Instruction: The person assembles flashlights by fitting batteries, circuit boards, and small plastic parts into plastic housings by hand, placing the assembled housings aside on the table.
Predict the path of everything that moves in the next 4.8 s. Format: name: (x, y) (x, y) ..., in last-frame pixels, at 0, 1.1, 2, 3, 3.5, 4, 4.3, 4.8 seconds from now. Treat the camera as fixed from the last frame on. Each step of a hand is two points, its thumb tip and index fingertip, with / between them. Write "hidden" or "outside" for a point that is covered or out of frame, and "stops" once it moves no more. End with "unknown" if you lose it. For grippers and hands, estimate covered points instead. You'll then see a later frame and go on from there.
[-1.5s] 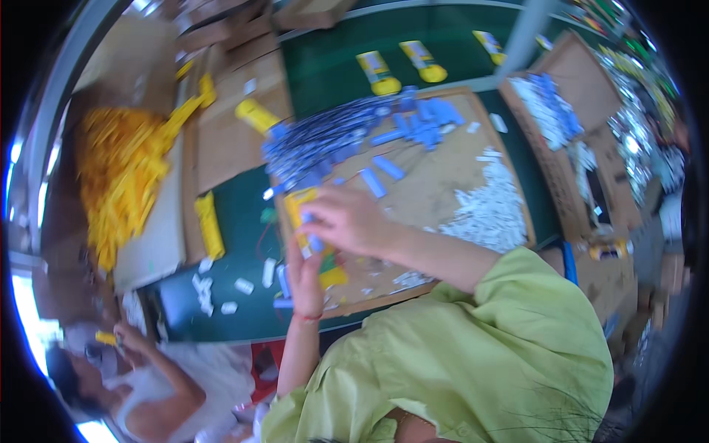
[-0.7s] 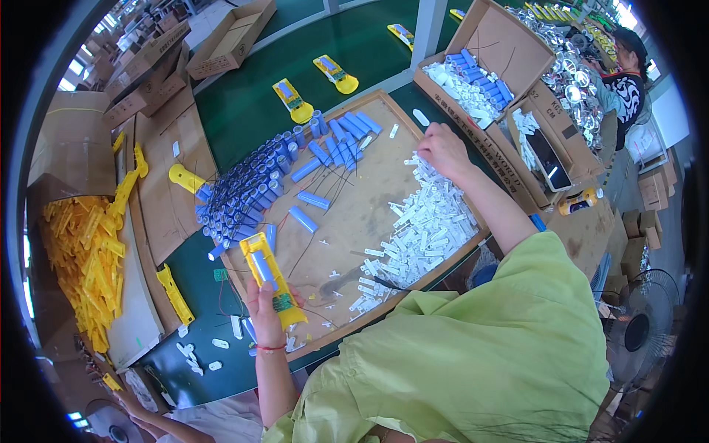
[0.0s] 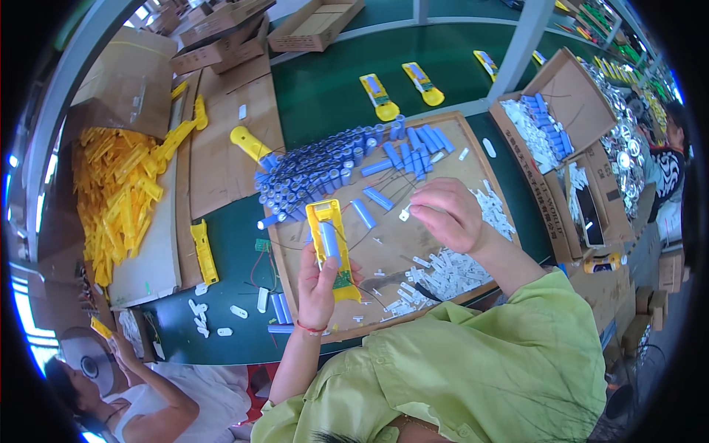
yellow flashlight housing: (331, 250) (302, 172) (356, 100) stops
yellow flashlight housing: (251, 145) (251, 145) (165, 138) (191, 221) (196, 219) (257, 255) (286, 260) (314, 271)
blue cylindrical battery: (330, 243) (298, 156) (328, 95) (342, 99) (354, 88) stops
left hand: (331, 257)/(329, 241) (281, 170)/(284, 162) (186, 165)/(183, 156) (188, 237)/(203, 220) (189, 238)/(213, 216) (273, 278)/(268, 263) (310, 292)/(298, 272) (334, 302)/(324, 287)
right hand: (418, 214)/(416, 205) (307, 177)/(309, 177) (340, 98)/(354, 91) (334, 100)/(345, 95) (273, 266)/(244, 230) (280, 220)/(268, 192) (284, 242)/(281, 240) (295, 220)/(302, 215)

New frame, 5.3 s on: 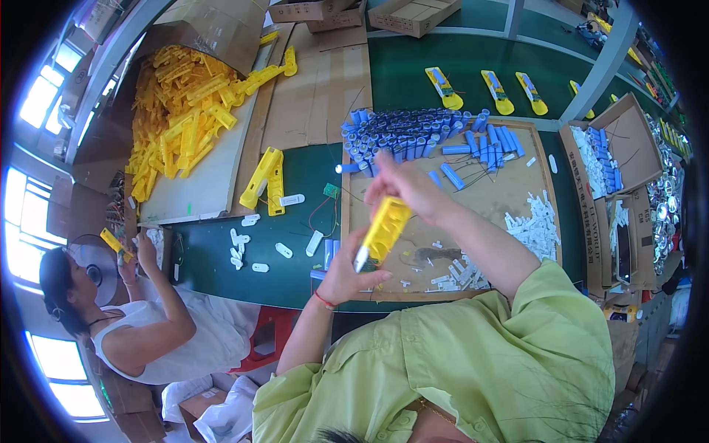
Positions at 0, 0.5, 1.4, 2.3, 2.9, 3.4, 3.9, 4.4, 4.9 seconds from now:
yellow flashlight housing: (383, 230) (354, 204) (359, 206) (371, 212) (357, 256) (340, 239) (331, 244) (383, 234) (366, 230)
blue cylindrical battery: (435, 179) (435, 179) (431, 186) (385, 206) (371, 239) (341, 224) (331, 230) (390, 221) (369, 217)
left hand: (392, 273)/(376, 239) (363, 228)/(350, 202) (361, 215)/(357, 200) (374, 227)/(371, 208) (357, 256)/(357, 242) (338, 233)/(344, 231) (322, 237)/(327, 229) (377, 224)/(382, 215) (360, 220)/(364, 211)
right hand: (379, 157)/(377, 200) (365, 207)/(379, 208) (434, 191)/(439, 186) (379, 204)/(386, 193) (355, 239)/(364, 213) (430, 224)/(428, 213) (394, 186)/(400, 186) (611, 153)/(612, 154) (501, 374)/(500, 362)

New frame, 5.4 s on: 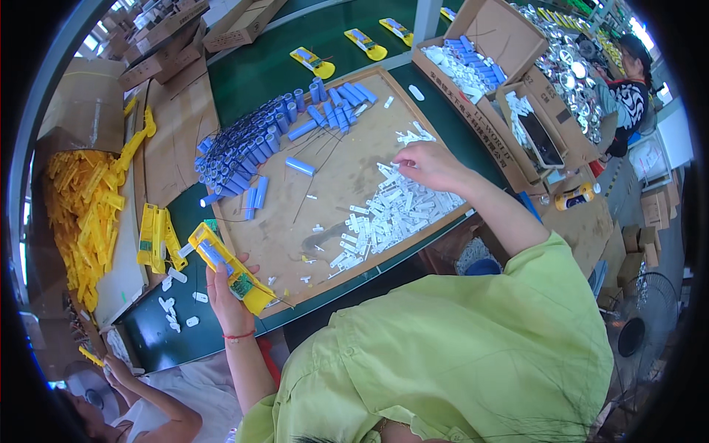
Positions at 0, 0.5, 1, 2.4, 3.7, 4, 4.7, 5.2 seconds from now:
yellow flashlight housing: (230, 268) (255, 254) (270, 249) (282, 256) (264, 86) stops
yellow flashlight housing: (147, 235) (147, 235) (147, 235) (147, 235) (131, 234) (126, 243) (200, 255) (217, 256)
blue cylindrical battery: (216, 257) (245, 245) (266, 240) (280, 243) (260, 78) stops
small white plastic clip: (397, 165) (326, 178) (250, 217) (228, 217) hidden hidden hidden hidden
left hand: (215, 263)/(223, 248) (220, 253)/(243, 237) (244, 253)/(241, 237) (241, 261)/(244, 237) (144, 249)/(137, 245) (130, 251)/(138, 238) (228, 267)/(211, 255) (251, 272)/(226, 255)
right hand: (405, 168)/(402, 163) (327, 174)/(327, 176) (245, 216)/(244, 212) (219, 210)/(235, 218) (249, 82)/(254, 69) (191, 259)/(165, 232) (190, 209)/(184, 201) (179, 226)/(169, 216)

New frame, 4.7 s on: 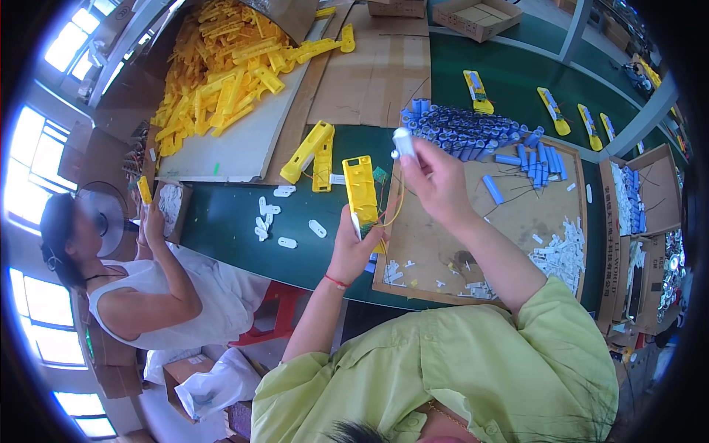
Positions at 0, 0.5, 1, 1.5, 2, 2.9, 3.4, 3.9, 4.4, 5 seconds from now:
yellow flashlight housing: (362, 199) (395, 217) (396, 213) (385, 213) (370, 188) (374, 208) (388, 212) (391, 217) (400, 250) (404, 239)
blue cylindrical battery: (450, 184) (450, 184) (450, 184) (450, 184) (450, 184) (444, 191) (391, 189) (391, 201) (401, 241) (404, 226)
left hand: (380, 228)/(370, 206) (402, 249)/(387, 218) (413, 258)/(392, 219) (392, 260)/(378, 211) (372, 207)/(363, 184) (377, 214)/(374, 203) (393, 224)/(388, 202) (389, 222)/(394, 209) (397, 240)/(407, 238) (392, 222)/(402, 230)
right hand: (403, 159)/(400, 146) (385, 167)/(372, 147) (372, 150)/(386, 195) (370, 147)/(374, 188) (378, 196)/(388, 199) (453, 197)/(448, 189) (399, 221)/(389, 206) (404, 218)/(389, 202) (403, 234)/(400, 211) (488, 240)/(493, 234)

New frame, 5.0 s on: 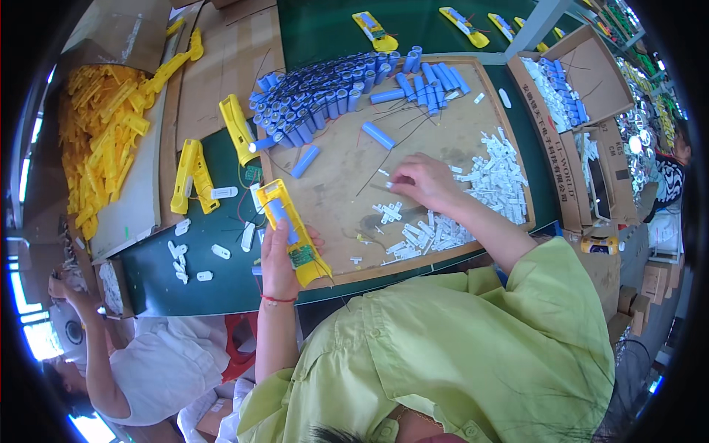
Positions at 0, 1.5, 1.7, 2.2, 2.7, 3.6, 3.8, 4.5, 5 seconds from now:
yellow flashlight housing: (292, 233) (237, 272) (269, 247) (297, 233) (270, 190) (354, 38) stops
yellow flashlight housing: (238, 130) (238, 130) (238, 130) (238, 130) (238, 130) (207, 139) (180, 167) (200, 204) (239, 211)
blue cylindrical battery: (284, 221) (216, 271) (253, 242) (283, 220) (258, 174) (350, 28) stops
small white plastic clip: (391, 185) (222, 253) (216, 240) (238, 201) (219, 144) hidden hidden hidden hidden
left hand: (273, 220)/(292, 221) (204, 281)/(211, 270) (239, 258)/(239, 245) (265, 232)/(268, 218) (241, 171)/(251, 163) (219, 156)/(213, 146) (176, 177)/(198, 151) (201, 213)/(212, 197) (266, 230)/(251, 213)
right hand: (396, 191)/(400, 182) (228, 265)/(229, 265) (218, 230)/(217, 227) (241, 199)/(250, 195) (266, 176)/(272, 171) (311, 36)/(317, 30) (247, 195)/(221, 131) (262, 190)/(255, 166) (233, 185)/(223, 149)

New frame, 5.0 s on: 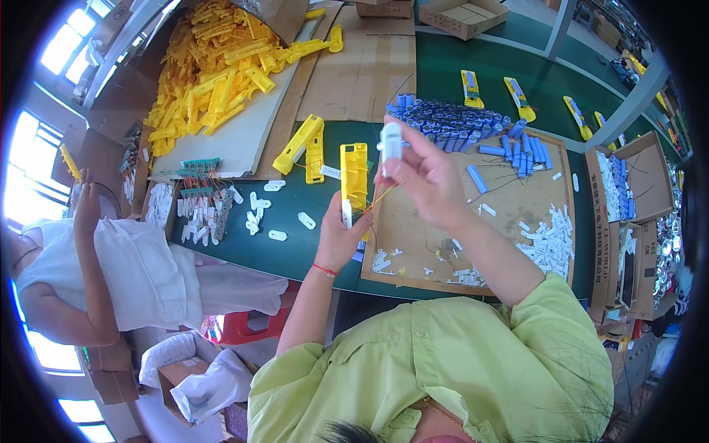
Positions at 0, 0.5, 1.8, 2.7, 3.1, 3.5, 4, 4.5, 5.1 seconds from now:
yellow flashlight housing: (354, 188) (359, 189) (401, 235) (386, 175) (390, 185) (396, 188) (389, 194) (394, 198) (395, 206)
blue cylindrical battery: (476, 178) (476, 178) (476, 178) (476, 178) (477, 176) (438, 176) (410, 186) (402, 186) (399, 187)
left hand: (369, 214)/(361, 195) (371, 214)/(365, 194) (399, 275)/(394, 256) (389, 190)/(384, 172) (393, 194)/(393, 180) (397, 198)/(397, 182) (391, 206)/(391, 185) (393, 212)/(391, 186) (393, 206)/(395, 197)
right hand: (392, 160)/(387, 130) (389, 167)/(389, 144) (392, 179)/(393, 217) (397, 200)/(405, 202) (473, 178)/(478, 173) (443, 183)/(441, 165) (409, 185)/(410, 168) (401, 182)/(403, 163) (396, 187)/(397, 164)

